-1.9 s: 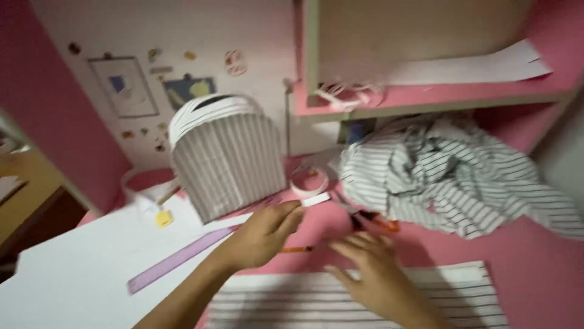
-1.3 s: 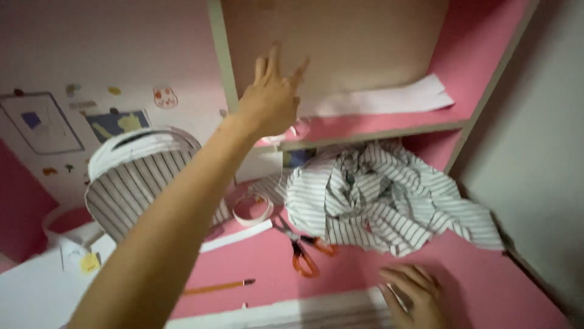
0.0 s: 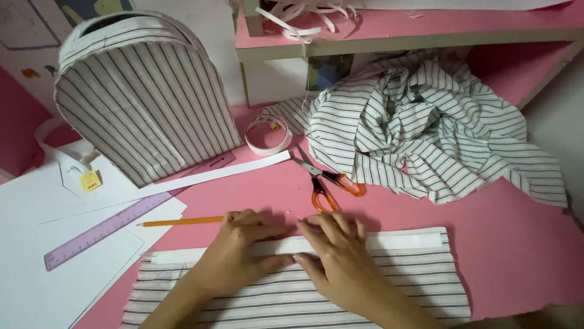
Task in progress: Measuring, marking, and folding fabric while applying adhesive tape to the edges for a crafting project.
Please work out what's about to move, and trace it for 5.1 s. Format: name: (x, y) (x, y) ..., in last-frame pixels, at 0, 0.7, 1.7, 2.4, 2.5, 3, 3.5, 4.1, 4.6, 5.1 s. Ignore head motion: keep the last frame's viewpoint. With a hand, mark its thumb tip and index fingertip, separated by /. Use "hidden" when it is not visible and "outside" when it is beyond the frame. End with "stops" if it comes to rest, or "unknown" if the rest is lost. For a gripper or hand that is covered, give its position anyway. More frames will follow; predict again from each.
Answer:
left hand: (294, 265)/(294, 230) (266, 256)/(280, 253) (285, 257)/(290, 225) (291, 253)/(296, 248) (291, 252)/(295, 249) (290, 255)/(306, 218) (298, 259)/(308, 220) (309, 256)/(311, 256) (315, 257)/(321, 247) (317, 253)/(311, 246)
right hand: (296, 257)/(298, 223) (297, 258)/(289, 238) (296, 258)/(296, 235) (298, 257)/(302, 243) (299, 256)/(302, 245) (313, 260)/(318, 217) (317, 254)/(314, 236) (321, 254)/(320, 224) (323, 251)/(322, 239) (363, 256)/(360, 221)

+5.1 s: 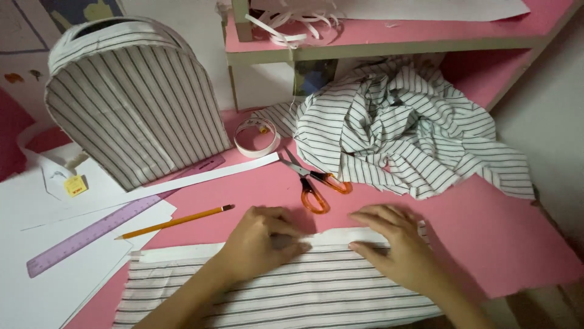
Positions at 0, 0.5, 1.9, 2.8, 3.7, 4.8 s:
left hand: (309, 248)/(304, 242) (327, 246)/(325, 242) (332, 245)/(332, 236) (339, 246)/(335, 240) (356, 254)/(356, 231) (381, 251)/(364, 227)
right hand: (353, 250)/(349, 217) (355, 246)/(347, 224) (354, 242)/(350, 229) (355, 243)/(353, 235) (357, 243)/(359, 227) (390, 243)/(389, 213)

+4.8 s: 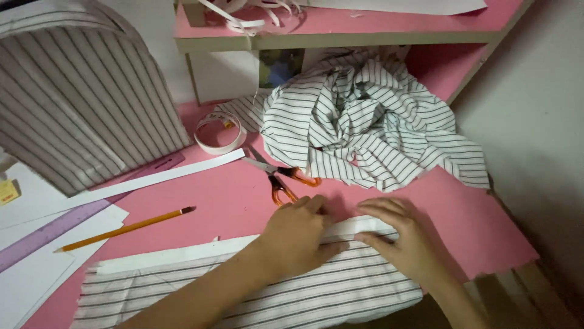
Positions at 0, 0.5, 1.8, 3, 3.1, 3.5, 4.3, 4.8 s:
flat striped fabric panel with taped edge: (257, 285) (263, 283) (267, 284) (306, 270) (307, 270) (313, 266) (310, 267) (306, 267)
left hand: (347, 248)/(331, 223) (353, 244)/(333, 232) (360, 234)/(357, 229) (375, 227)/(369, 214) (378, 227)/(373, 215) (378, 224)/(372, 215) (373, 226)/(378, 212) (368, 230)/(369, 214)
right hand: (356, 239)/(355, 208) (358, 235)/(352, 213) (360, 235)/(359, 208) (378, 224)/(375, 202) (377, 225)/(375, 203) (379, 227)/(374, 211) (375, 224)/(388, 209) (377, 224)/(384, 208)

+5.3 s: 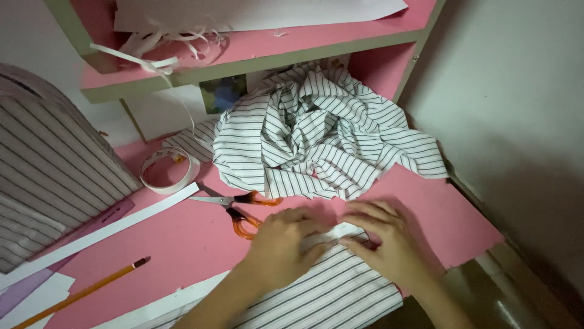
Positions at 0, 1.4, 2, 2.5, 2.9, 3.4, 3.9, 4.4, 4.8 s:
flat striped fabric panel with taped edge: (269, 306) (263, 297) (301, 244) (292, 289) (282, 286) (260, 247) (276, 256) (270, 261) (267, 266)
left hand: (332, 243)/(332, 226) (276, 174)/(272, 186) outside (349, 224)/(331, 198) (309, 243)/(291, 246) (262, 185)/(250, 173) (272, 188)/(278, 187) (269, 197)/(283, 196) (276, 196)/(282, 190)
right hand: (342, 243)/(339, 218) (342, 243)/(340, 224) (348, 232)/(342, 220) (342, 234)/(357, 212) (334, 228)/(326, 218) (286, 186)/(288, 182) (286, 196)/(284, 183) (280, 200)/(280, 204) (285, 199)/(278, 202)

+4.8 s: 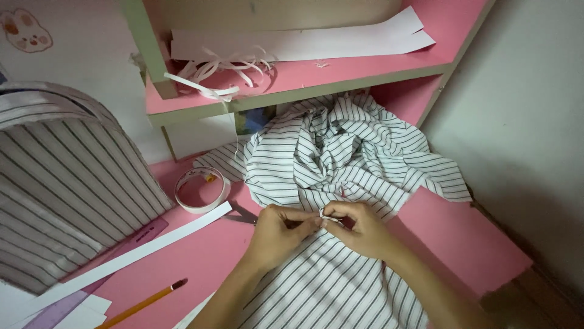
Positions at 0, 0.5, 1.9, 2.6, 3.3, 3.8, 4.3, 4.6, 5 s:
flat striped fabric panel with taped edge: (312, 292) (307, 296) (302, 302) (298, 304) (297, 304) stops

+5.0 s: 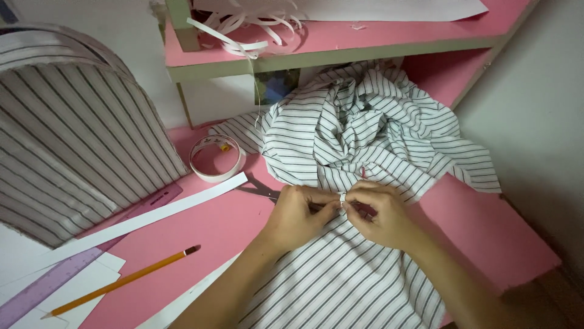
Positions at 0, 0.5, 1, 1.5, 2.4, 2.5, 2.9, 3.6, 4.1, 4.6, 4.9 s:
flat striped fabric panel with taped edge: (308, 281) (307, 282) (303, 284) (304, 286) (306, 273) (306, 271) (285, 289) (286, 306) (271, 322) stops
thin white tape backing strip: hidden hidden hidden (338, 195) (299, 171) (289, 175) (216, 248) (152, 288) (203, 218) (228, 236) (231, 240)
left hand: (340, 206)/(350, 197) (338, 204)/(347, 194) (337, 205)/(345, 197) (334, 202)/(335, 210) (298, 146)/(302, 148) (277, 139)/(283, 142) (199, 201)/(205, 204) (164, 302)/outside (208, 235)/(215, 222) (226, 253)/(231, 243) (230, 254)/(232, 241)
right hand: (344, 203)/(341, 209) (342, 201)/(338, 203) (340, 199)/(334, 202) (342, 200)/(339, 206) (357, 185)/(356, 188) (357, 184)/(357, 184) (356, 183)/(357, 180) (390, 215)/(394, 183) (286, 258)/(263, 257) (289, 254)/(268, 249) (286, 261)/(263, 261)

